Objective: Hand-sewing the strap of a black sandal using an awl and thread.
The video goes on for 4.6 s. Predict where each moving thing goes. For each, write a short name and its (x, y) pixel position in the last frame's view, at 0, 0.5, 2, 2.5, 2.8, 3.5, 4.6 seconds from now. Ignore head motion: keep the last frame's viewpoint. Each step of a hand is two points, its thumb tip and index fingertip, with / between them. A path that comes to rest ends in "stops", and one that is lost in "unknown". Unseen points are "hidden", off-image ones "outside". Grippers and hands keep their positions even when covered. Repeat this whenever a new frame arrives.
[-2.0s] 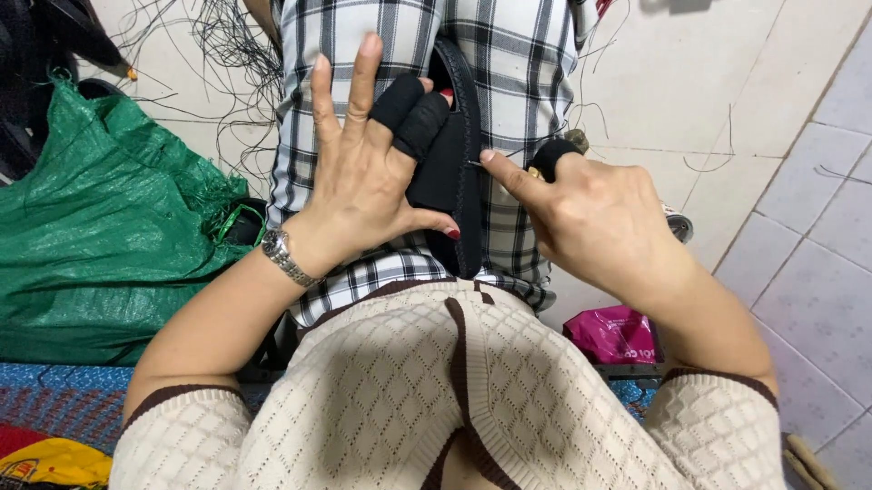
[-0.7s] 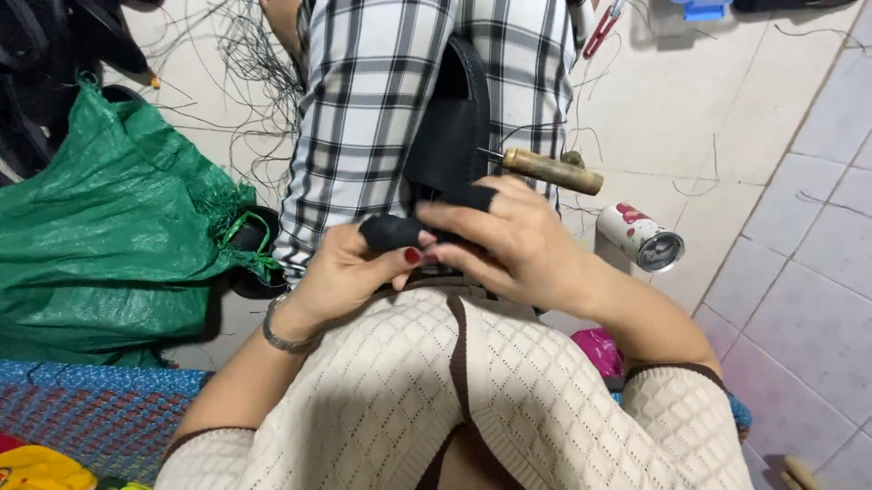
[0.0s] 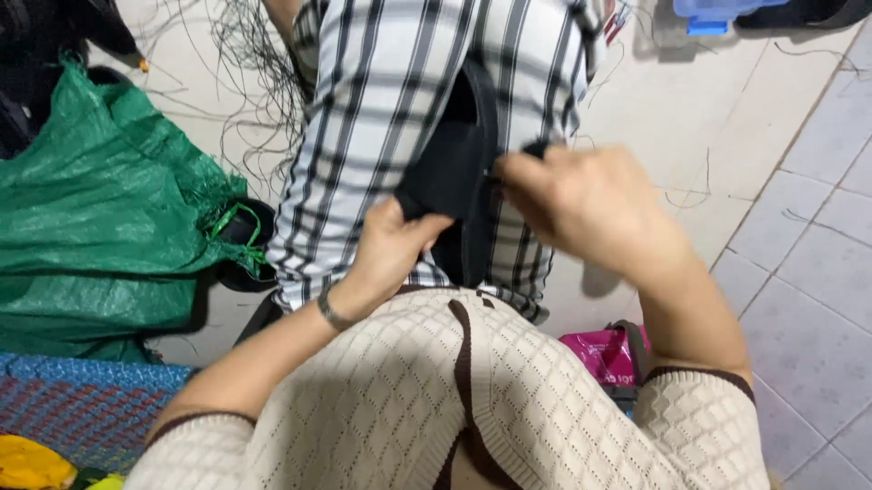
black slide sandal: (455, 169) (467, 174) (499, 190) (487, 185) (479, 165) stops
wooden-handled awl: (531, 182) (542, 192) (599, 227) (641, 246) (630, 237) (610, 210) (549, 212)
left hand: (448, 216)/(439, 225) (447, 241)/(445, 235) (408, 249)/(406, 214) (523, 131)/(497, 127) (428, 217)/(398, 211) (436, 232)/(413, 239) (306, 160)/(300, 163)
right hand: (522, 193)/(515, 181) (527, 195)/(512, 179) (593, 244)/(550, 197) (627, 262)/(596, 215) (613, 252)/(604, 218) (558, 227)/(562, 225) (540, 179)/(538, 161)

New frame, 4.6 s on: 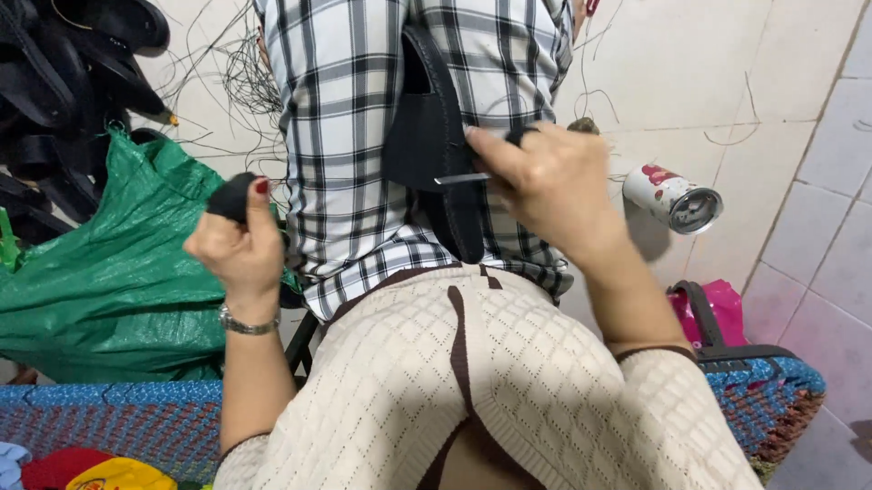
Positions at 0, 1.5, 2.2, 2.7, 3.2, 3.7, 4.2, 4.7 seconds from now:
black slide sandal: (433, 143) (433, 143) (421, 147) (424, 160) (425, 164) (397, 159) (397, 159) (394, 177)
wooden-handled awl: (488, 177) (519, 163) (489, 143) (488, 159) (483, 160) (459, 155) (449, 150) (466, 184)
left hand: (261, 180)/(262, 184) (395, 272)/(368, 299) (440, 212)/(400, 75) (452, 207)/(406, 117) (456, 208)/(405, 116) (352, 243)/(344, 234) (380, 228)/(385, 220) (399, 215)/(398, 216)
right hand: (484, 148)/(475, 131) (469, 152)/(475, 160) (501, 153)/(447, 126) (496, 184)/(447, 133) (471, 168)/(444, 130) (468, 166)/(447, 127) (434, 183)/(426, 153) (471, 183)/(421, 147)

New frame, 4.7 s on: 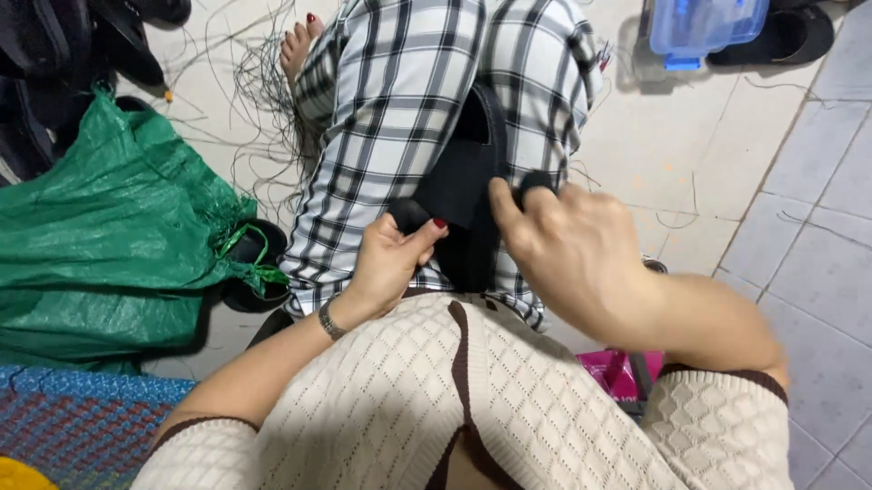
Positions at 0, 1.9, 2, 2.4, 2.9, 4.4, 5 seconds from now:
black slide sandal: (463, 188) (477, 174) stops
wooden-handled awl: (534, 207) hidden hidden (556, 201) (551, 200) (543, 191) (538, 193)
left hand: (436, 228)/(434, 228) (187, 226)/(163, 224) (282, 213)/(267, 204) (417, 257)/(412, 274) (383, 262)/(367, 280) (481, 228)/(479, 121) (492, 233)/(481, 125)

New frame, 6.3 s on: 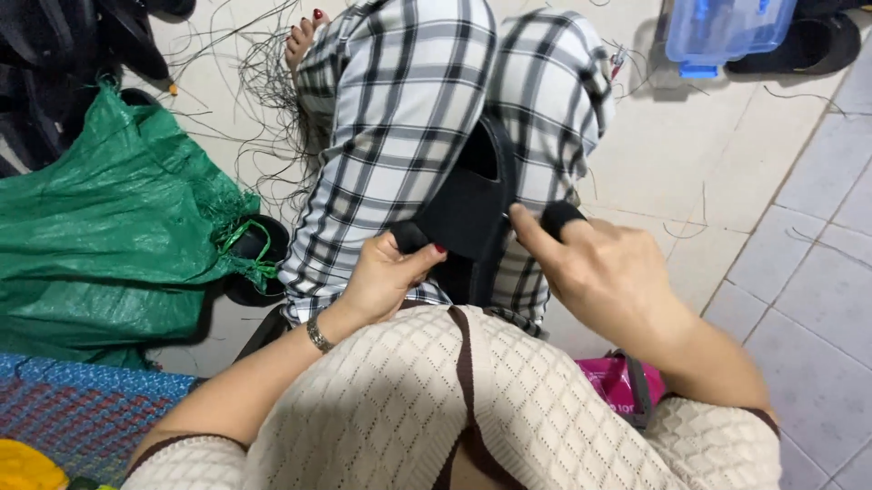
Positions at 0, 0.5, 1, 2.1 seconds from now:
black slide sandal: (467, 212) (481, 201) stops
wooden-handled awl: (552, 234) (565, 250) (620, 284) (562, 238)
left hand: (442, 249)/(438, 240) (417, 215)/(385, 231) (447, 219)/(445, 198) (294, 182)/(322, 196)
right hand: (547, 240)/(514, 214) (578, 254)/(524, 204) (600, 289)/(586, 264) (563, 222)/(558, 203)

